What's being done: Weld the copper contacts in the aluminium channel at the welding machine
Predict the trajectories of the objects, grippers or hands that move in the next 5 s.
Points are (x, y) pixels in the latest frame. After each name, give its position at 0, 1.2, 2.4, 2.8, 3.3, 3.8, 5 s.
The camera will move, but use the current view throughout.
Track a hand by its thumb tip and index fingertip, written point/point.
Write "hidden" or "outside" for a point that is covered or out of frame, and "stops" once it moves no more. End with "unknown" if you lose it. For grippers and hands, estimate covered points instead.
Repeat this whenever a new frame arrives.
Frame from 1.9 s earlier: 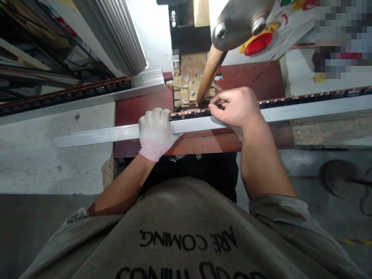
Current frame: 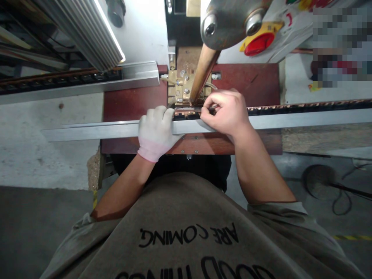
aluminium channel with black inserts and copper contacts: (224, 121) (229, 119) (230, 114) (230, 114) (228, 114) (230, 120) (231, 120)
thin brazing rod: (212, 107) (240, 96) (244, 89) (243, 89) (244, 90) (246, 98) (211, 103)
left hand: (184, 130)/(173, 115) (177, 130)/(162, 119) (180, 125)/(165, 114) (180, 124)/(163, 114) (174, 127)/(164, 112) (177, 127)/(162, 113) (186, 129)/(172, 110)
right hand: (203, 109)/(205, 113) (199, 110)/(198, 113) (202, 102)/(200, 105) (201, 101)/(199, 102) (201, 102)/(201, 104) (203, 109)/(202, 113) (204, 104)/(200, 109)

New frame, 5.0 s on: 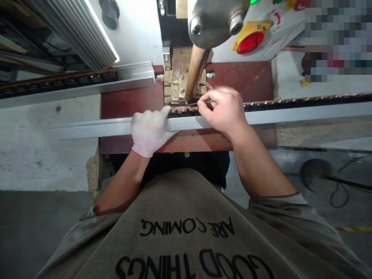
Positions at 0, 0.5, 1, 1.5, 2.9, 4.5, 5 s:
aluminium channel with black inserts and copper contacts: (227, 117) (227, 117) (225, 117) (227, 117) (232, 113) (236, 120) (242, 126)
thin brazing rod: (206, 102) (205, 104) (230, 95) (204, 105) (205, 101) (209, 111) (216, 118)
left hand: (183, 127)/(169, 109) (182, 128)/(167, 109) (182, 127)/(168, 108) (181, 128)/(167, 109) (184, 126)/(171, 111) (185, 131)/(172, 109) (124, 162)/(109, 140)
right hand: (200, 103)/(197, 108) (197, 105)/(197, 111) (195, 106)/(193, 111) (194, 106)/(194, 111) (196, 102)/(195, 105) (200, 110)/(201, 116) (209, 122)/(212, 103)

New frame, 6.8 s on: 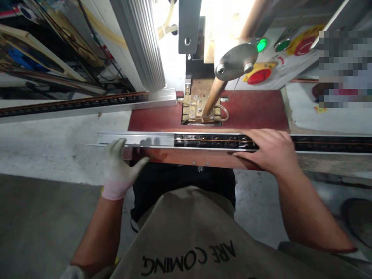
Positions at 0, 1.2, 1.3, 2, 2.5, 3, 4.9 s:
aluminium channel with black inserts and copper contacts: (247, 143) (211, 142) (208, 142) (190, 141) (160, 141) (141, 140) (147, 140)
left hand: (142, 156)/(123, 139) (179, 152)/(177, 131) (176, 152)/(172, 132) (199, 152)/(200, 133) (176, 153)/(173, 131) (178, 145)/(172, 133) (169, 143)/(170, 138)
right hand: (231, 148)/(236, 133) (184, 153)/(179, 133) (195, 153)/(192, 131) (208, 148)/(213, 131) (221, 150)/(228, 133) (198, 148)/(206, 133) (197, 148)/(205, 131)

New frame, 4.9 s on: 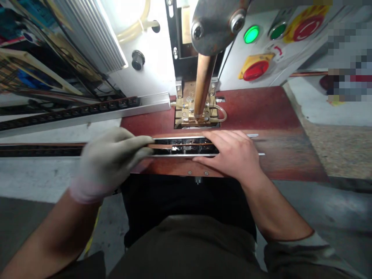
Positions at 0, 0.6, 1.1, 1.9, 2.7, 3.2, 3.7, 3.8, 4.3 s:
aluminium channel with black inserts and copper contacts: (134, 148) (140, 149) (140, 149) (140, 149) (140, 149) (137, 148) (135, 151) (135, 149) (161, 146)
long thin copper strip: (125, 145) (131, 142) (138, 142) (134, 146) (136, 148) (129, 149) (127, 150) (127, 149) (158, 146)
left hand: (154, 150)/(157, 144) (180, 146)/(184, 139) (137, 146)/(139, 144) (143, 146)/(145, 144) (142, 150)/(148, 146) (141, 158)/(144, 145) (130, 157)/(126, 142) (129, 156)/(126, 142) (145, 153)/(139, 140)
right hand: (192, 155)/(201, 135) (227, 146)/(223, 147) (240, 145)/(236, 144) (239, 143)/(235, 142) (240, 144)/(236, 144) (235, 148)/(232, 146) (221, 156)/(228, 145) (223, 157)/(229, 147) (271, 158)/(305, 127)

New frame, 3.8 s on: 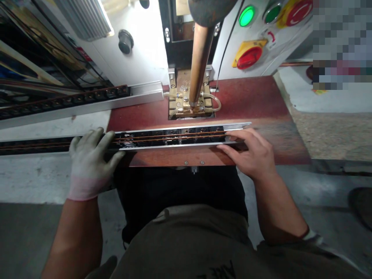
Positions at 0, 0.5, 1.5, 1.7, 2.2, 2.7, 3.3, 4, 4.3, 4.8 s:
aluminium channel with black inserts and copper contacts: (128, 141) (155, 138) (188, 136) (198, 139) (216, 137) (231, 136) (222, 137) (221, 137) (218, 139) (210, 139)
long thin copper strip: (119, 143) (152, 139) (189, 138) (199, 141) (223, 138) (244, 137) (237, 137) (236, 137) (233, 138) (222, 140)
left hand: (121, 151)/(117, 135) (139, 147)/(132, 133) (184, 146)/(182, 130) (188, 148)/(195, 133) (165, 150)/(153, 132) (174, 149)/(176, 136) (139, 145)/(143, 146) (129, 147)/(132, 148) stops
right hand: (217, 147)/(223, 136) (262, 146)/(293, 113) (200, 155)/(197, 128) (198, 149)/(196, 128) (231, 146)/(232, 124) (200, 148)/(201, 124) (201, 148)/(202, 125) (190, 153)/(187, 127) (181, 153)/(175, 129) (181, 156)/(176, 130)

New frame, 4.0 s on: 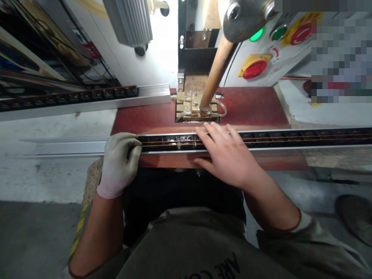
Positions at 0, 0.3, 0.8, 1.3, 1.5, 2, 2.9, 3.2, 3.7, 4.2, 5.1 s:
aluminium channel with black inserts and copper contacts: (230, 141) (227, 142) (219, 142) (209, 144) stops
long thin copper strip: (244, 142) (241, 143) (231, 144) (223, 143) (226, 144) (224, 144) (224, 146) (222, 147) (219, 146) stops
left hand: (137, 147)/(140, 147) (139, 146)/(141, 149) (139, 145)/(141, 149) (138, 145)/(138, 150) (138, 145)/(139, 146) (138, 146)/(140, 149) (135, 148)/(139, 148) (115, 145)/(118, 145) (121, 146)/(122, 151) (122, 144)/(122, 148) (122, 143)/(122, 146)
right hand: (196, 155)/(195, 130) (188, 155)/(183, 131) (187, 158)/(184, 131) (193, 154)/(188, 146) (192, 151)/(188, 145) (191, 144)/(189, 147) (186, 156)/(183, 145) (185, 148)/(185, 148) (183, 144)/(183, 148) (184, 144)/(183, 147) (164, 144)/(164, 149)

